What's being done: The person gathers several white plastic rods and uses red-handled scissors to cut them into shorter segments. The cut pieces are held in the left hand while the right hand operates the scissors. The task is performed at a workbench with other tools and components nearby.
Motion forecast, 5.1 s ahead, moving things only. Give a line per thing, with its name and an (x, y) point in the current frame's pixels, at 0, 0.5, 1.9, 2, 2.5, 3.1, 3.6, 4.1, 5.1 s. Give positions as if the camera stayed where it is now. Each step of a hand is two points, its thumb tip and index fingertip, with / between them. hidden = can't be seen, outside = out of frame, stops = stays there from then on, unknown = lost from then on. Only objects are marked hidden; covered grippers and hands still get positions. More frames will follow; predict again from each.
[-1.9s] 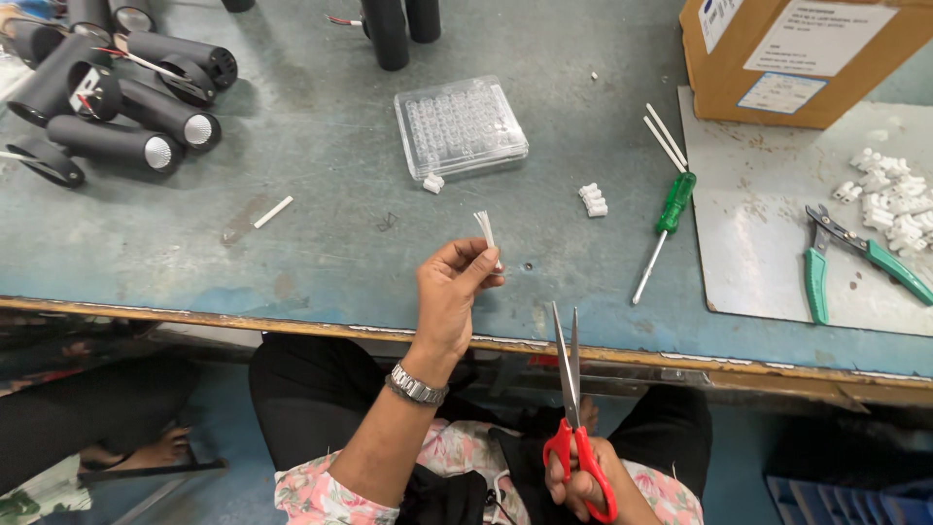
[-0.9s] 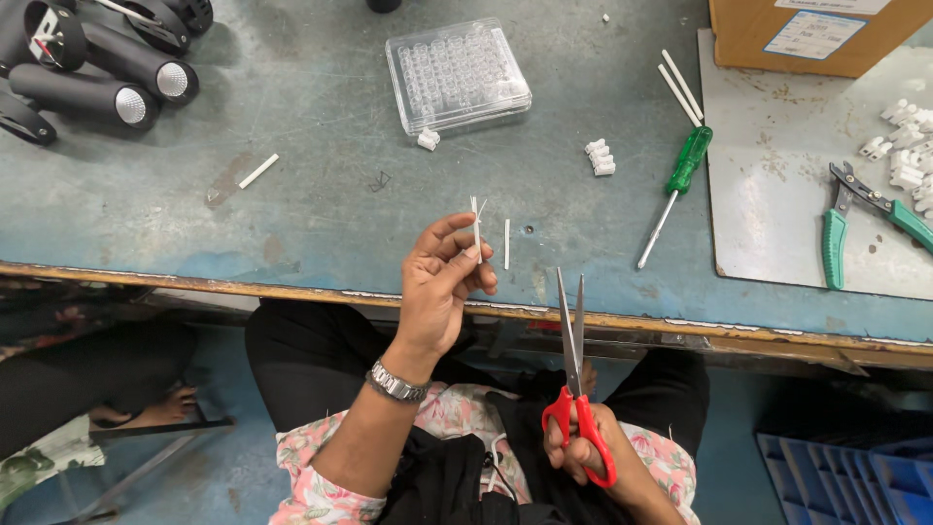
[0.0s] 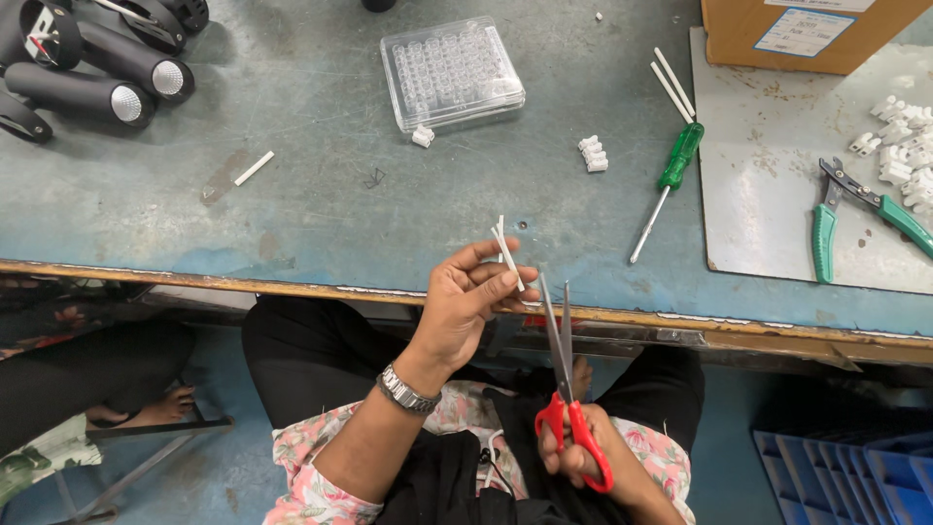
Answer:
red-handled scissors: (566, 397) (555, 413) (560, 408) (560, 408) (561, 405) (559, 402) (561, 402) (565, 398) (584, 405)
white plastic rod bunch with splayed ends: (509, 258) (500, 263) (524, 294) (524, 290) (529, 293) (528, 289) (533, 293) (530, 291) (500, 265)
left hand: (507, 276)/(513, 244) (498, 277)/(507, 274) (521, 307)/(526, 308) (520, 304)/(530, 304) (521, 293)/(535, 300) (527, 293)/(533, 301) (529, 295)/(534, 304) (517, 291)/(535, 299) (501, 271)/(504, 252)
right hand: (567, 455)/(554, 451) (568, 475)/(555, 467) (577, 477)/(557, 462) (578, 473)/(556, 460) (575, 470)/(559, 462) (571, 464)/(561, 458) (578, 468)/(564, 457) (578, 462)/(565, 455) (583, 464)/(576, 457)

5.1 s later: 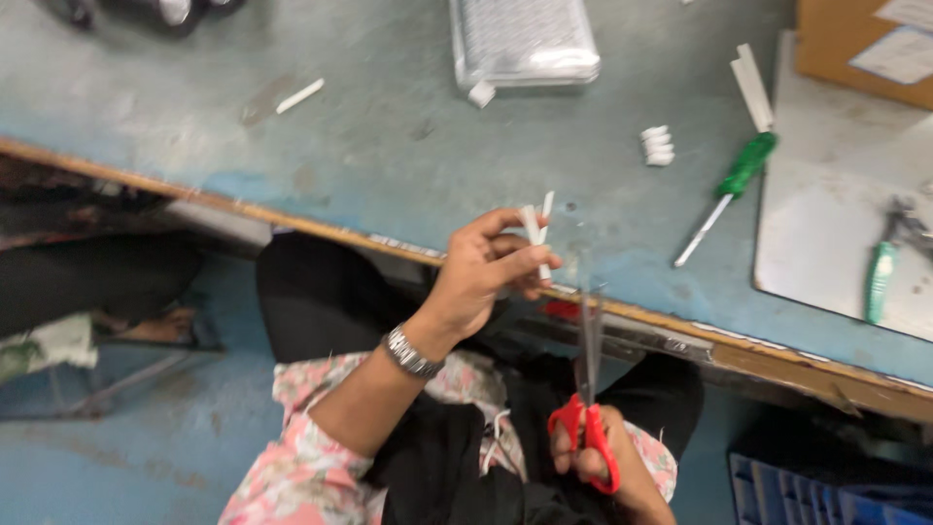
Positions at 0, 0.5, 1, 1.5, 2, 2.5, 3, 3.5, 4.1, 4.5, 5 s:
red-handled scissors: (586, 401) (736, 403) (739, 398) (718, 386) (695, 375) (582, 438) (558, 419) (555, 394) (553, 383) (556, 381) (562, 383)
white plastic rod bunch with splayed ends: (536, 244) (606, 361) (612, 387) (602, 387) (566, 378) (532, 307) (533, 314) (542, 319) (548, 324) (552, 332) (561, 338)
left hand: (537, 249)/(543, 231) (616, 378)/(621, 364) (596, 391)/(606, 376) (591, 395)/(596, 379) (569, 367)/(573, 359) (526, 295)/(531, 285) (534, 306)/(534, 296) (541, 314)/(539, 299) (546, 321)/(540, 304) (551, 326)/(546, 312) (559, 333)/(554, 319)
right hand: (576, 459)/(568, 450) (637, 413)/(651, 380) (620, 394)/(645, 382) (607, 398)/(631, 383) (589, 390)/(615, 386) (590, 515)/(574, 496) (555, 484)/(536, 450) (539, 452)/(543, 440) (539, 436)/(542, 434) (546, 437)/(537, 425) (554, 442)/(540, 429)

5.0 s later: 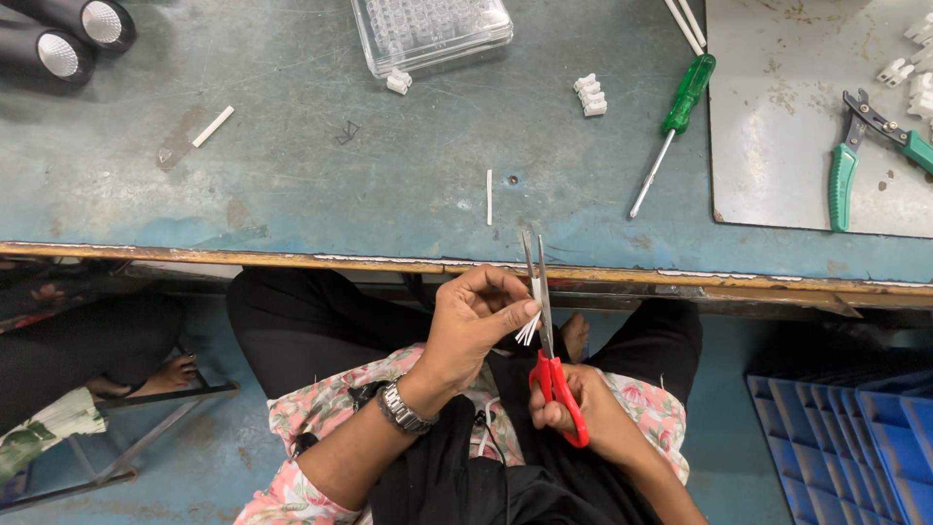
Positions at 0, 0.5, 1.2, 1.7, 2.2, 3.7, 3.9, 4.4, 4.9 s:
right hand: (547, 413)/(537, 400) (553, 415)/(535, 402) (555, 412)/(539, 403) (554, 414)/(542, 401) (553, 415)/(542, 407) (568, 417)/(553, 409) stops

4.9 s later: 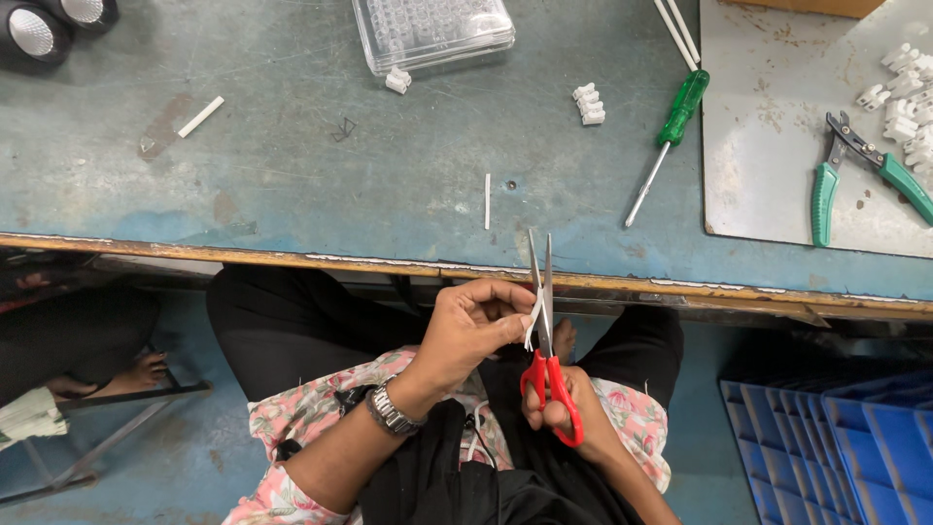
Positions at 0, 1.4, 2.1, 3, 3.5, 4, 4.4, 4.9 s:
red-handled scissors: (547, 350) (563, 337) (556, 352) (532, 358) (533, 355) (553, 351) (659, 343) (675, 334)
white plastic rod bunch with splayed ends: (535, 315) (521, 298) (515, 287) (521, 286) (523, 288) (519, 285) (546, 350) (570, 352)
left hand: (526, 319)/(532, 299) (507, 300)/(513, 265) (507, 292)/(512, 260) (513, 293)/(515, 266) (513, 294)/(512, 269) (505, 290)/(503, 263) (532, 346)/(542, 326) (559, 354)/(568, 335)
right hand: (559, 415)/(535, 406) (578, 395)/(522, 373) (547, 412)/(521, 393) (533, 420)/(513, 397) (530, 420)/(518, 400) (544, 407)/(523, 385) (560, 360)/(582, 342) (573, 351)/(597, 340)

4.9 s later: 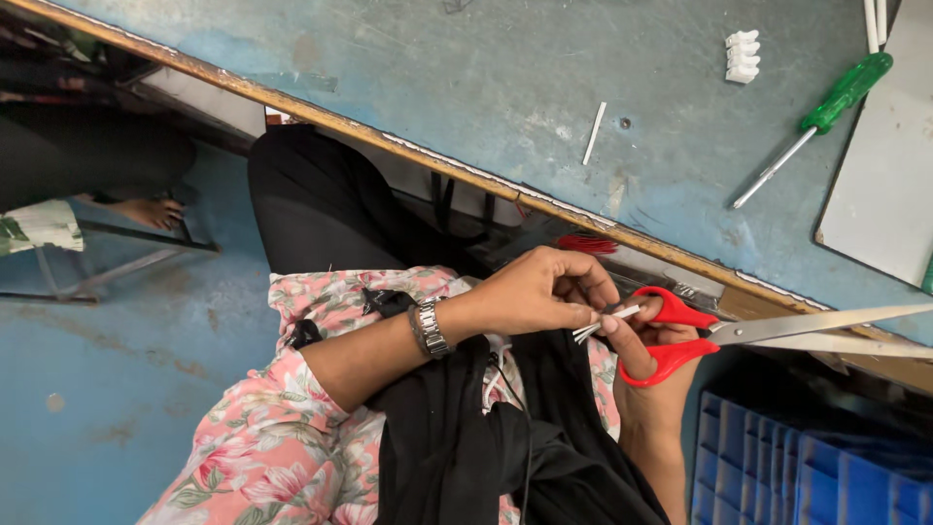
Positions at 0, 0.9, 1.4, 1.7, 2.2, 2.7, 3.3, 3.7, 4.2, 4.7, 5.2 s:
red-handled scissors: (725, 334) (698, 332) (695, 336) (699, 335) (728, 332) (577, 369) (565, 343) (563, 337) (555, 325) (557, 317) (559, 318)
white plastic rod bunch with splayed ends: (606, 321) (592, 322) (589, 333) (589, 339) (597, 291) (584, 226) (583, 251) (577, 249) (580, 238) (582, 257) (582, 266)
left hand: (597, 319)/(610, 303) (576, 343)/(569, 339) (578, 338)/(576, 347) (580, 347)/(573, 355) (589, 299)/(590, 311) (581, 236)/(594, 235) (576, 259)/(584, 261) (572, 256)/(578, 257) (575, 250)/(569, 253) (574, 270)/(563, 266) (576, 274)/(567, 274)
right hand: (608, 321)/(637, 316) (588, 323)/(621, 317) (589, 331)/(617, 326) (592, 337)/(615, 330) (650, 350)/(640, 344) (568, 436)/(561, 415) (541, 399)/(549, 395) (543, 387)/(549, 387) (538, 375)/(530, 364) (544, 368)/(533, 358) (547, 368)/(534, 357)

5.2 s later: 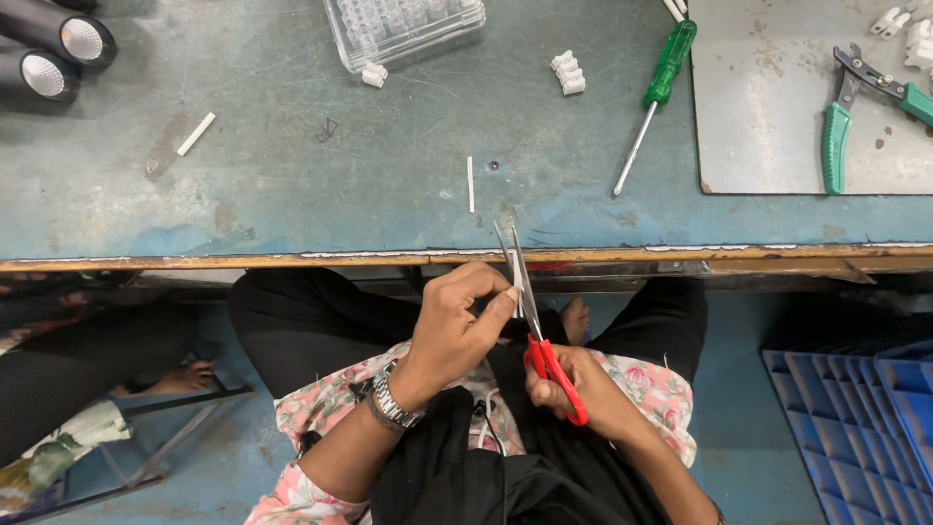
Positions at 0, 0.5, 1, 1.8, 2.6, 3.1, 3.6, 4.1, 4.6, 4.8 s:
red-handled scissors: (535, 335) (536, 335) (540, 335) (563, 326) (568, 326) (570, 327) (541, 337) stops
white plastic rod bunch with splayed ends: (518, 283) (520, 286) (525, 290) (544, 284) (557, 244) (544, 280) (534, 296) stops
left hand: (515, 292)/(509, 294) (517, 297)/(513, 301) (523, 300)/(519, 302) (537, 295)/(533, 294) (547, 274)/(550, 273) (532, 295)/(532, 294) (529, 305)/(523, 313) (531, 310)/(526, 316) stops
right hand: (535, 386)/(531, 380) (533, 387)/(531, 380) (539, 390)/(529, 379) (546, 359)/(539, 356) unknown

